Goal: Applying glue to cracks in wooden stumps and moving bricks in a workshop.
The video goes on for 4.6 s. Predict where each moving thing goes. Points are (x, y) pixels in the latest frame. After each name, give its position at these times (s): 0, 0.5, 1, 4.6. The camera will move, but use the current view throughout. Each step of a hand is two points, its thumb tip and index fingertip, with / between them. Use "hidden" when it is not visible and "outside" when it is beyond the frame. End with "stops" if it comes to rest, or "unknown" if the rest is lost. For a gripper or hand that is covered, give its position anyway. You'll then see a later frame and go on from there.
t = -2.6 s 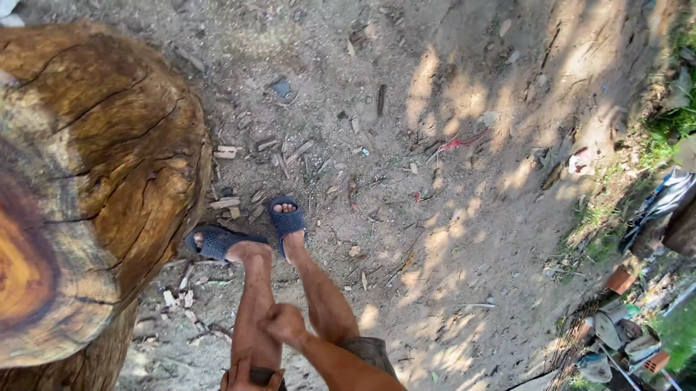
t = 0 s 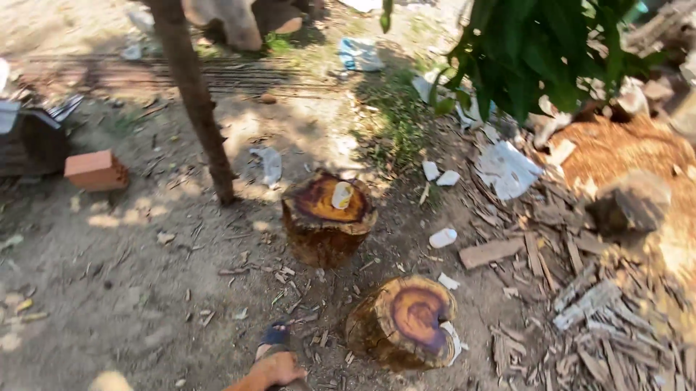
orange hollow brick with dark markings: (95, 165) (95, 165) hidden (154, 233)
left hand: (304, 370)/(293, 361) (250, 369)/(239, 358) outside unknown

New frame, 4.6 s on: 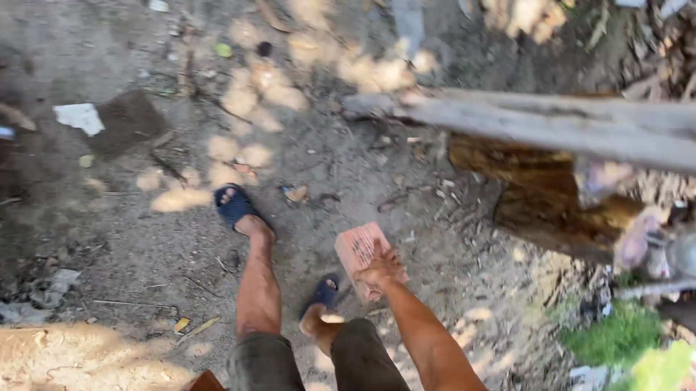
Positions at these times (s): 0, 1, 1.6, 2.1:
orange hollow brick with dark markings: (368, 261) (420, 384) (450, 249) (433, 228)
orange hollow brick: hidden outside (326, 306) (405, 242)
right hand: (353, 279)/(383, 238) outside/(423, 369) (427, 267)/(454, 244) (406, 288)/(419, 269)

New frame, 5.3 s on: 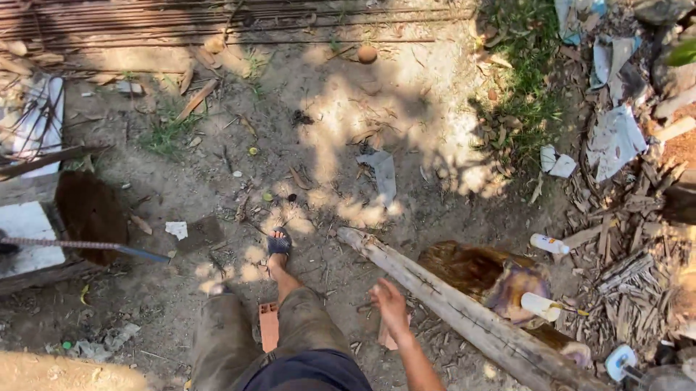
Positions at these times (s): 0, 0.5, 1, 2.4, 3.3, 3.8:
right hand: (373, 291)/(374, 282) (635, 123)/(617, 95) unknown

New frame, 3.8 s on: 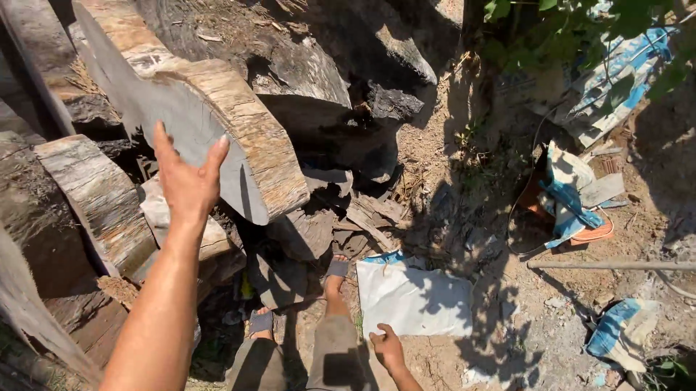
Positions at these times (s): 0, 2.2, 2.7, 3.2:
left hand: (227, 142)/(156, 124) (251, 111)/(212, 99) unknown

